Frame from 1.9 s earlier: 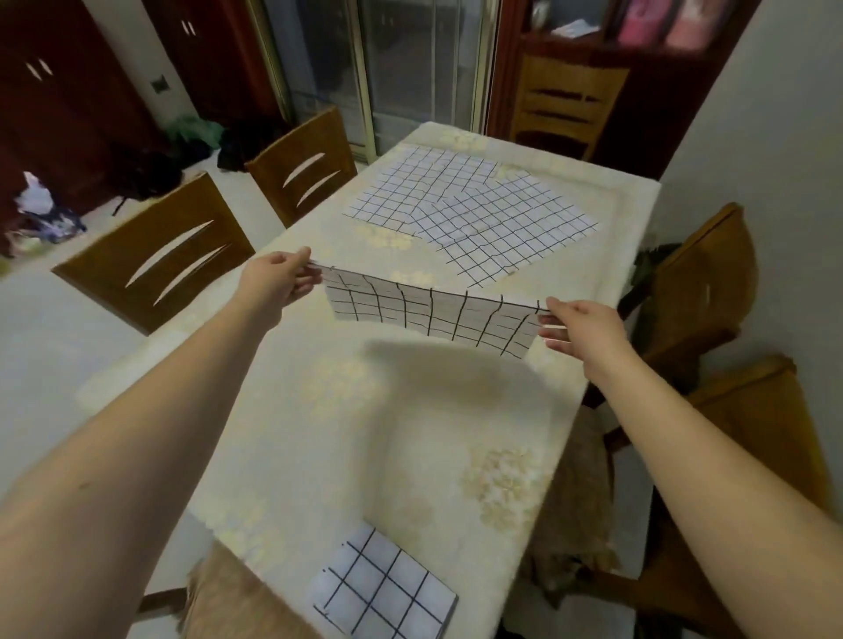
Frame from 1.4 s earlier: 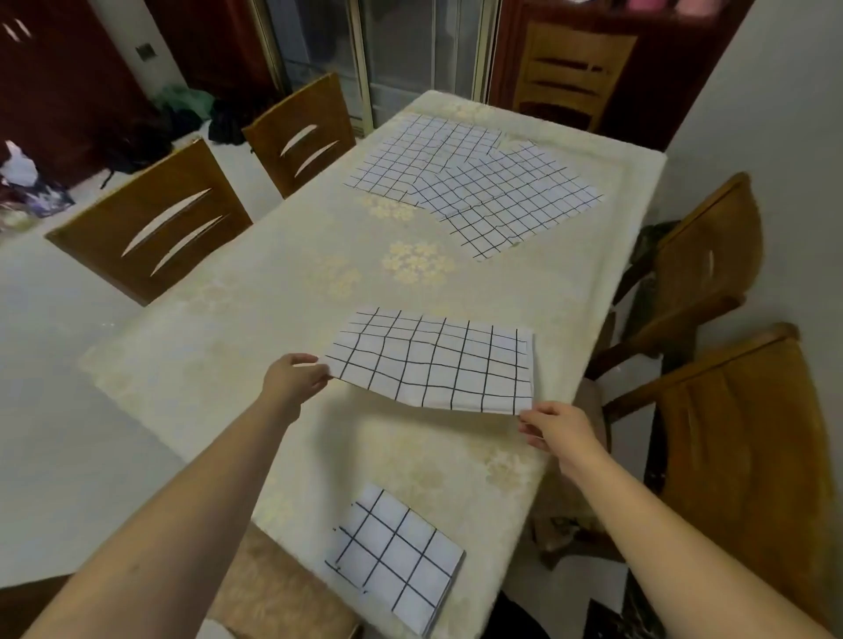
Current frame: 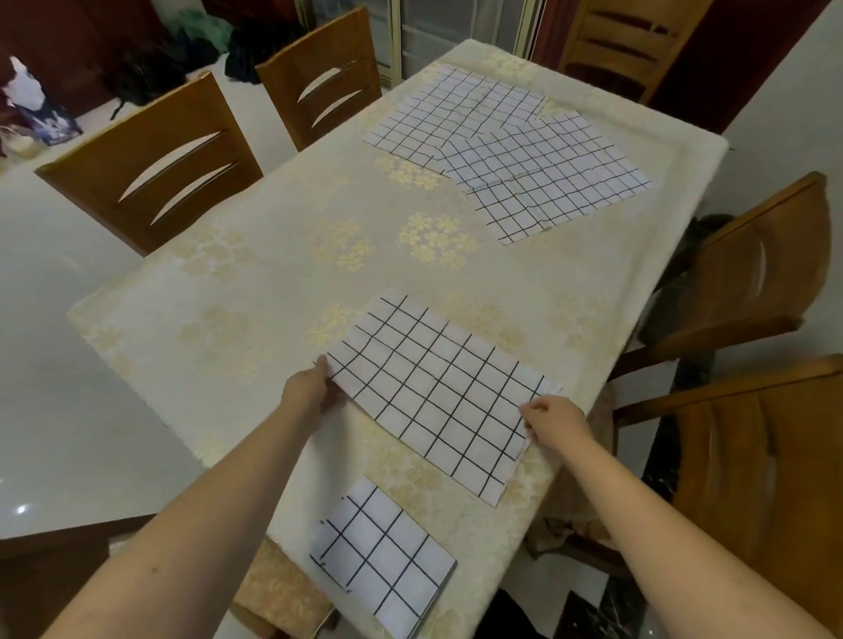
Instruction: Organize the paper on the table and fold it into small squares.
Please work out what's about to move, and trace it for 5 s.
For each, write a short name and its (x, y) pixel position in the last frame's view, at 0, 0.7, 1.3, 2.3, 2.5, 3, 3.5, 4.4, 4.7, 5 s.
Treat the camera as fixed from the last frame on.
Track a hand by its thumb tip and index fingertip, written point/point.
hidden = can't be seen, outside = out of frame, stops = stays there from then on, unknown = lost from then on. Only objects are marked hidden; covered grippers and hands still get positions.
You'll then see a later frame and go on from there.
white grid-patterned paper sheet: (435, 393) (440, 395) (440, 395) (434, 322) (441, 378) (442, 398) stops
left hand: (327, 358)/(336, 377) (401, 422)/(401, 440) (387, 422)/(389, 436) (355, 334)/(367, 346) (377, 410)/(381, 422) (375, 429)/(368, 436) (374, 429)/(367, 424) (392, 425)/(409, 435) (411, 456)/(425, 452) (421, 446)/(432, 445)
right hand: (521, 405)/(520, 421) (469, 338)/(481, 344) (458, 336)/(472, 343) (516, 332)/(510, 341) (505, 407)/(502, 415) (502, 447)/(509, 442) (505, 461)/(512, 452) (491, 350)/(483, 353) (468, 333)/(466, 343) (459, 340)/(470, 355)

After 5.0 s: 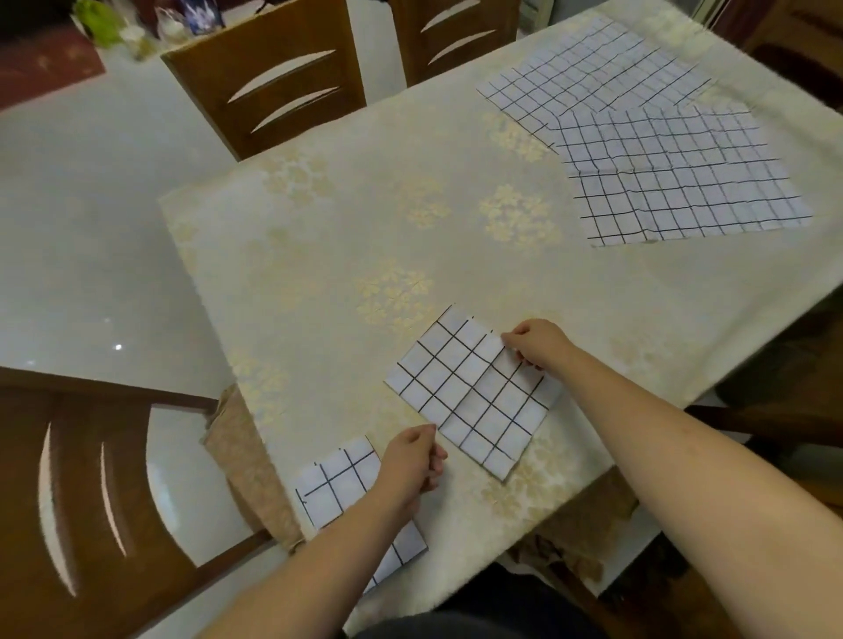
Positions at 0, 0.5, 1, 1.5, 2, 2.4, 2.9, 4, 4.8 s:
white grid-patterned paper sheet: (472, 391) (475, 396) (480, 393) (490, 395) (492, 328) (478, 384) (476, 395) (476, 407) (476, 434)
left hand: (429, 429)/(440, 431) (422, 432)/(430, 427) (439, 428)/(445, 426) (449, 425)/(456, 432) (430, 315)/(437, 319) (423, 385)/(425, 400) (421, 399)/(416, 394) (431, 388)/(434, 384) (434, 380)/(437, 383)
right hand: (504, 336)/(511, 355) (506, 349)/(514, 357) (516, 340)/(518, 352) (538, 350)/(537, 361) (563, 320)/(557, 330) (531, 417)/(528, 425) (521, 430)/(536, 436) (510, 424)/(515, 417) (505, 457)/(514, 437)

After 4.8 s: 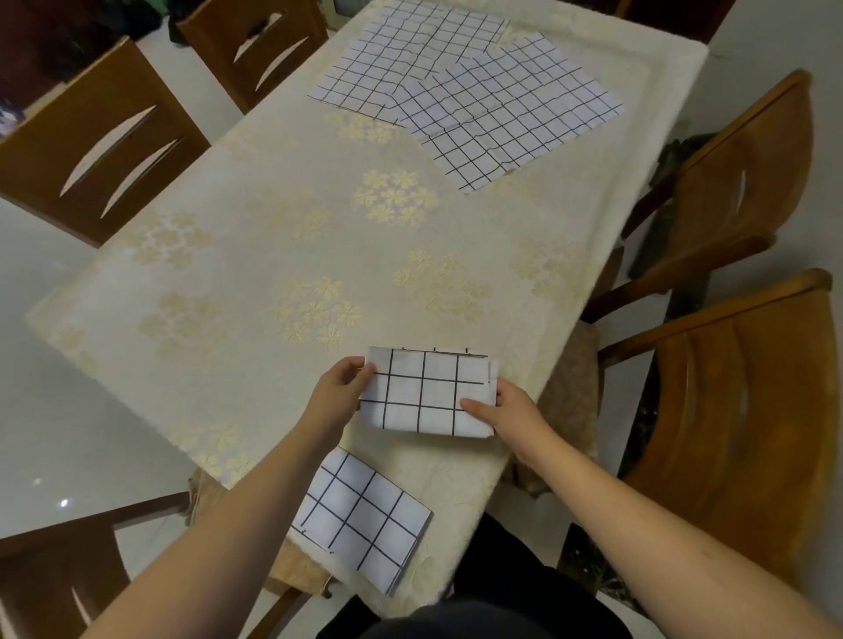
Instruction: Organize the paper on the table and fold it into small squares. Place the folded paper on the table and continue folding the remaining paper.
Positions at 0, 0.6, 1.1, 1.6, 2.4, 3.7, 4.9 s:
white grid-patterned paper sheet: (428, 393) (393, 463) (367, 510) (363, 518) (367, 499) stops
left hand: (372, 364)/(377, 366) (339, 419)/(341, 402) (317, 467)/(317, 453) (313, 471)/(309, 445) (348, 517)/(354, 466) (324, 499)/(327, 454) outside
right hand: (460, 400)/(463, 381) (427, 496)/(430, 485) (408, 544)/(410, 548) (424, 531)/(439, 571) (351, 550)/(388, 499) (404, 548)/(422, 505) outside

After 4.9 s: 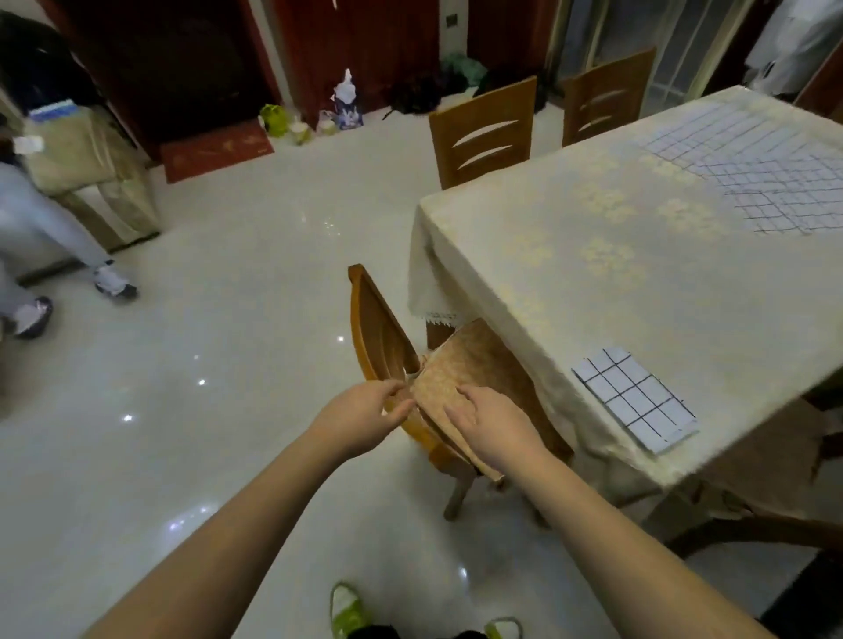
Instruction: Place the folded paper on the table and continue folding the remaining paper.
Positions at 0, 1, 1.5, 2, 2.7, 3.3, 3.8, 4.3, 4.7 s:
left hand: (416, 396)/(407, 379) (212, 405)/(214, 391) (246, 323)/(247, 316) (265, 271)/(269, 263) (256, 191)/(263, 187) (307, 141)/(312, 138) (327, 115)/(333, 115) (361, 88)/(369, 92) (410, 79)/(419, 83)
right hand: (445, 399)/(455, 381) (230, 384)/(260, 367) (261, 310)/(284, 299) (277, 264)/(298, 260) (278, 188)/(297, 188) (325, 138)/(338, 139) (342, 116)/(354, 119) (370, 92)/(383, 100) (423, 81)/(435, 90)

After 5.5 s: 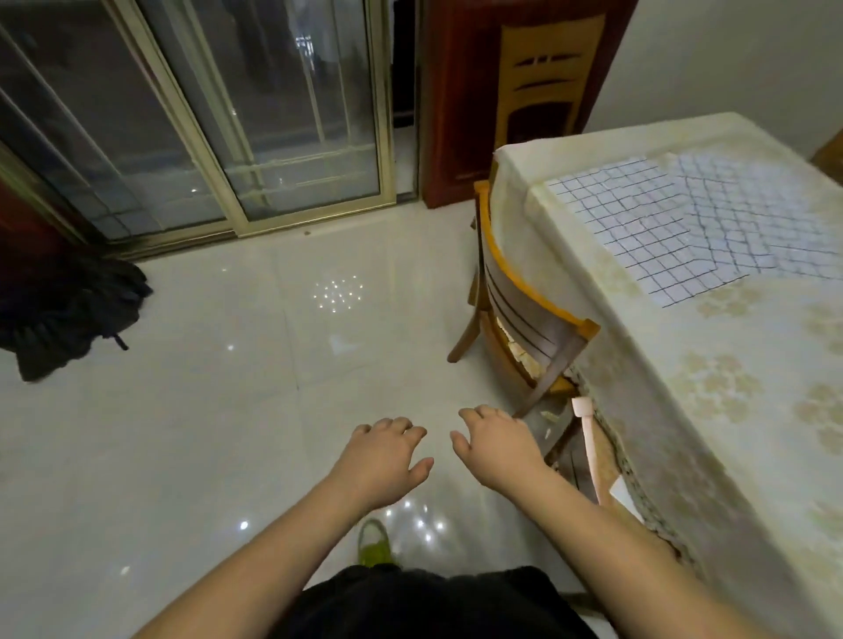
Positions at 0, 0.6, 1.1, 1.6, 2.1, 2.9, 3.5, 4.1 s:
white grid-patterned paper sheet: (639, 231) (639, 231) (639, 231) (639, 231) (640, 224) (638, 224) (640, 285) (680, 339)
left hand: (431, 453)/(422, 421) (516, 316)/(517, 303) (591, 236)/(595, 231) (599, 205)/(605, 204) (598, 185)/(605, 188) (595, 188)/(606, 195) (631, 250)/(648, 254) (654, 275)/(660, 277)
right hand: (453, 426)/(462, 407) (532, 312)/(546, 302) (621, 253)/(636, 249) (611, 218)/(624, 224) (610, 221)/(617, 236) (615, 241)/(622, 248) (654, 344)/(665, 330) (718, 405)/(725, 399)

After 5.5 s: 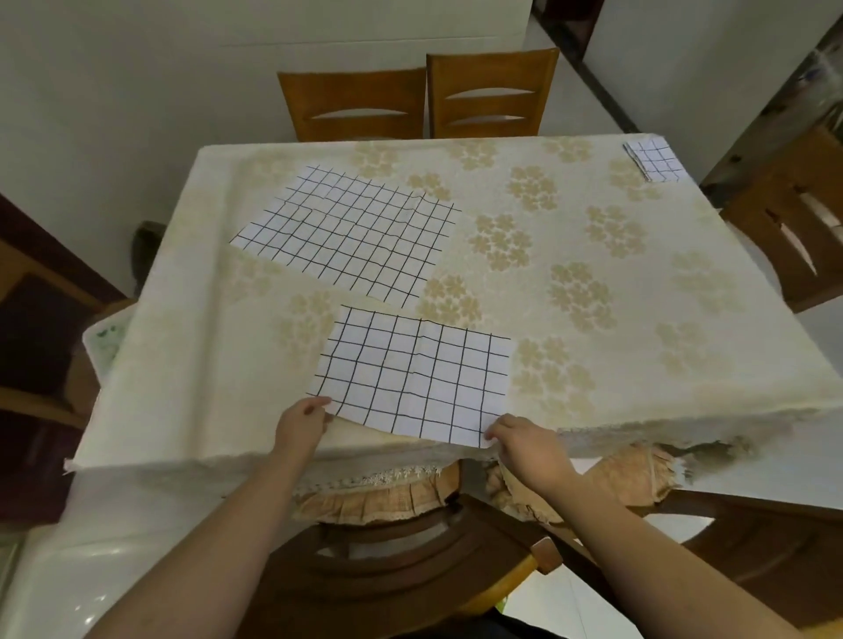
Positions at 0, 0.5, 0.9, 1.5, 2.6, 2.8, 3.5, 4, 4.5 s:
white grid-patterned paper sheet: (414, 374) (412, 375) (455, 385) (468, 387) (469, 385) (471, 385) (456, 389) stops
left hand: (315, 411)/(331, 403) (340, 396)/(333, 365) (426, 423)/(433, 376) (480, 461)/(500, 425) (417, 389)/(415, 398) (434, 439)/(415, 407) (404, 419)/(403, 402) (415, 395)/(403, 413) (414, 409)/(401, 409)
right hand: (504, 445)/(485, 434) (455, 429)/(449, 405) (474, 423)/(468, 402) (526, 414)/(518, 398) (511, 397)/(518, 396) (508, 395)/(516, 397) (504, 404)/(508, 416) stops

